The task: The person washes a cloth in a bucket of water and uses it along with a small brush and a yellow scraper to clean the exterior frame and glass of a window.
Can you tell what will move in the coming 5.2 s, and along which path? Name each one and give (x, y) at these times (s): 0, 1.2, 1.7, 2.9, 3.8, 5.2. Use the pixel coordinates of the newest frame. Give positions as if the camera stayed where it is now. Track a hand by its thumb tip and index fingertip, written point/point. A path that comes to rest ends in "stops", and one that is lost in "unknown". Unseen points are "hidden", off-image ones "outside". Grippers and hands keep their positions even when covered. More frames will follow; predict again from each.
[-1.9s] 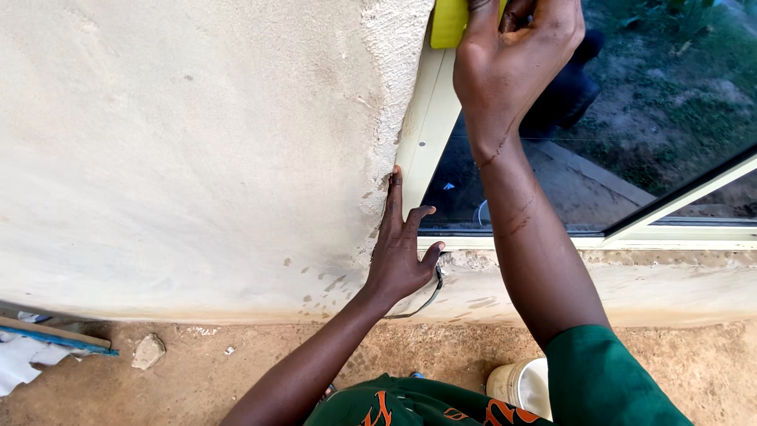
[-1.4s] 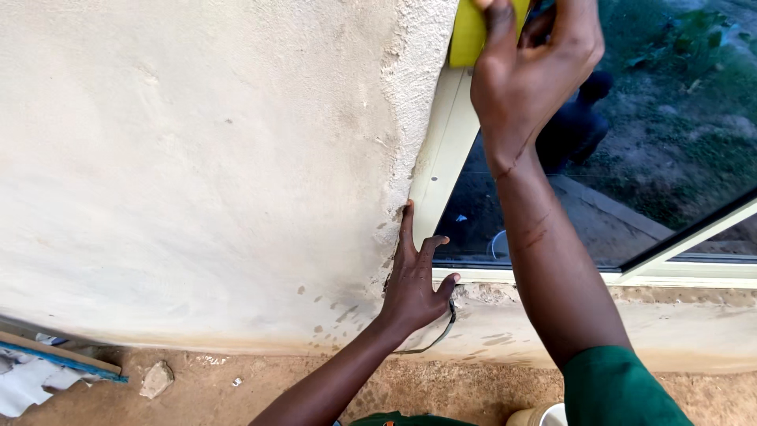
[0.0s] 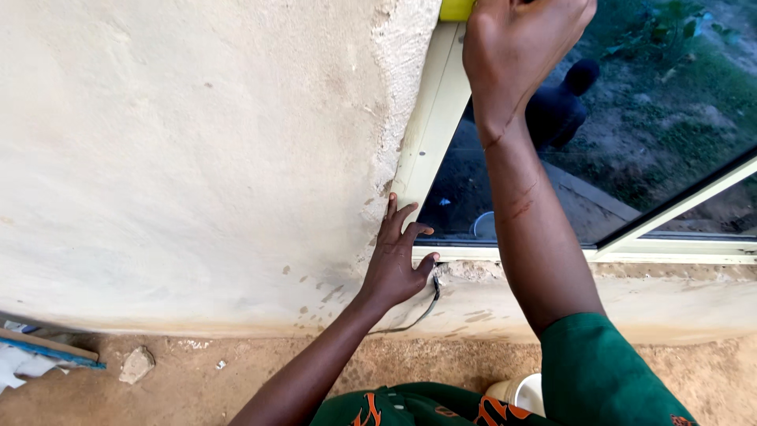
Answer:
yellow sponge scrubber: (455, 9) (410, 238) (411, 234) (413, 224) (411, 240) (540, 308)
left hand: (436, 256)/(428, 230) (417, 305)/(411, 284) (412, 307)/(405, 287) (414, 298)/(400, 271) (411, 303)/(397, 275) (525, 302)/(523, 290)
right hand: outside (406, 233)/(418, 225) (408, 234)/(419, 229) (410, 226)/(424, 223) (409, 238)/(418, 232) (551, 329)/(548, 296)

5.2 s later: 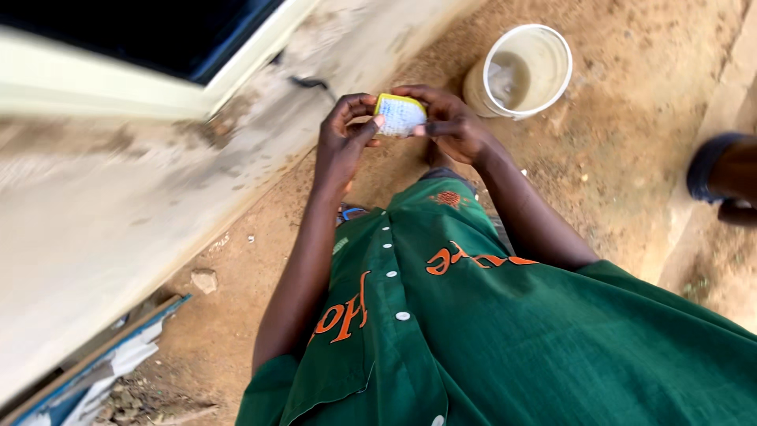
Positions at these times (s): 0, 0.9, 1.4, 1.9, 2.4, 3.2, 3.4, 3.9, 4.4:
yellow sponge scrubber: (400, 115) (477, 50) hidden hidden hidden hidden hidden hidden hidden
grey cloth: (500, 83) (500, 83) (452, 57) (459, 44) (475, 55) (475, 53) (478, 55) (484, 69) (514, 69)
left hand: (381, 120)/(374, 102) (484, 42)/(477, 40) (492, 30)/(476, 28) (469, 21)/(441, 31) (467, 47)/(475, 56) (457, 40)/(460, 51) (465, 48)/(463, 62) (462, 77)/(464, 73) (475, 88)/(472, 91)
right hand: (419, 135)/(397, 95) (485, 45)/(480, 48) (464, 69)/(463, 61) (460, 41)/(455, 46) (495, 24)/(490, 26) (487, 35)/(485, 33) (495, 36)/(486, 40) (508, 54)/(497, 52) (527, 49)/(507, 46)

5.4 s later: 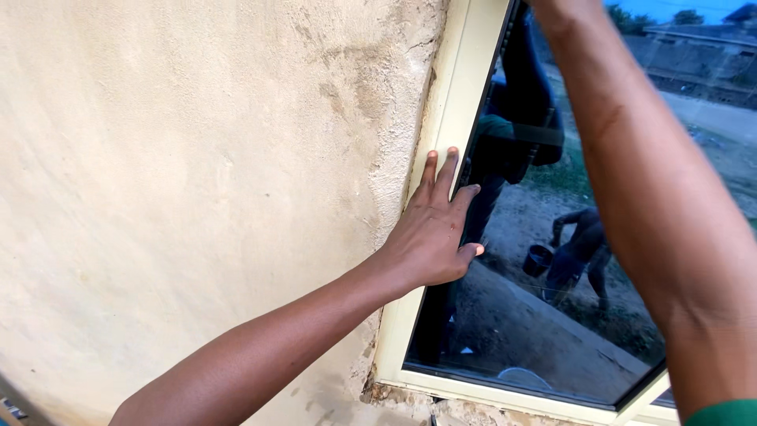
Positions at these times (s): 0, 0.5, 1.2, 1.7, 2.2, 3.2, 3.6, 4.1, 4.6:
grey cloth: hidden hidden (430, 189) (398, 343) (405, 418) (458, 421) (443, 356) (452, 212) outside
left hand: (479, 248)/(472, 183) (467, 263)/(455, 206) (455, 338)/(445, 288) outside/(424, 416) outside/(390, 418) (451, 417)/(445, 393) (442, 371)/(434, 349) (446, 346)/(439, 283) (446, 333)/(433, 278)

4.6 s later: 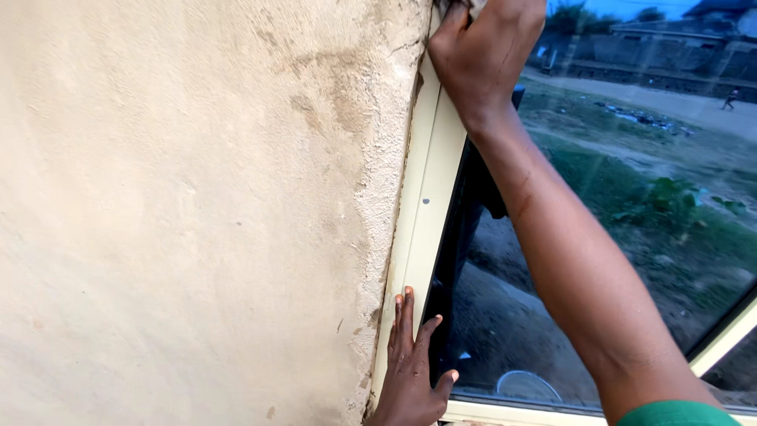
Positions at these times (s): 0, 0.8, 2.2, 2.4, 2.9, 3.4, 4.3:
grey cloth: (459, 6) (416, 332) outside outside outside outside outside
left hand: (454, 376)/(436, 315) outside/(426, 398) outside outside outside outside outside
right hand: (466, 1)/outside (407, 339)/(418, 324) outside outside outside outside outside

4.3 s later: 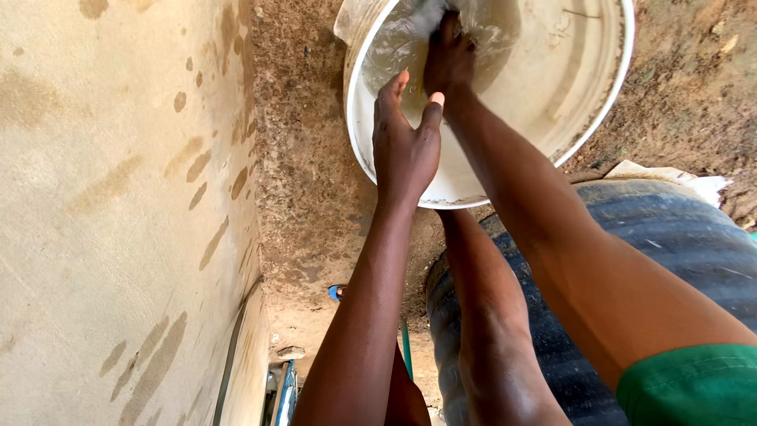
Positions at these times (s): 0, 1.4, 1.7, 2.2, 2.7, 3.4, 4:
grey cloth: (428, 19) hidden (413, 81) (431, 96) (437, 100) (487, 136) (483, 301)
left hand: (438, 97)/(401, 74) (408, 104)/(372, 74) (422, 91)/(374, 31) (429, 97)/(427, 61) (355, 86)/(393, 58) (447, 128)/(439, 113) (478, 310)/(463, 254)
right hand: (434, 67)/(433, 32) (407, 43)/(413, 29) (414, 62)/(420, 88) (444, 57)/(416, 47) (440, 89)/(427, 84) (469, 115)/(457, 139) (523, 317)/(510, 292)

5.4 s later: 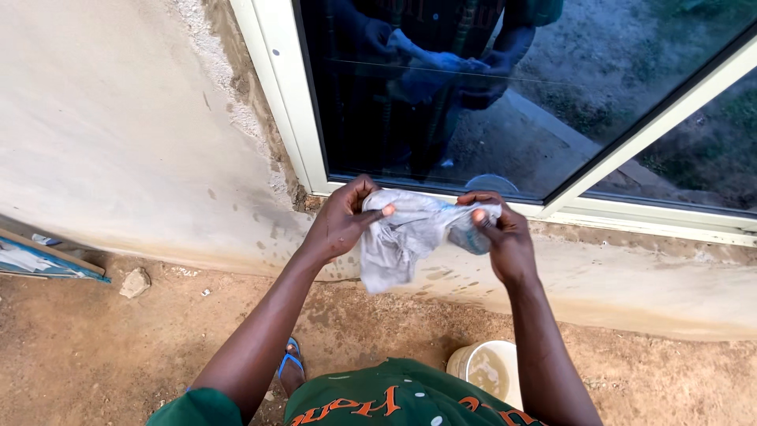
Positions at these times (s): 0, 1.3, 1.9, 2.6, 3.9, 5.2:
grey cloth: (414, 232) (524, 305) (499, 294) (555, 337) (664, 199) (545, 132)
left hand: (393, 208)/(381, 205) (514, 286)/(510, 286) (515, 284)/(511, 282) (546, 311)/(554, 329) (422, 152)/(445, 109) (388, 180)/(419, 150)
right hand: (471, 214)/(466, 206) (515, 313)/(533, 305) (486, 305)/(485, 294) (556, 343)/(574, 343) (727, 203)/(717, 178) (581, 125)/(570, 99)

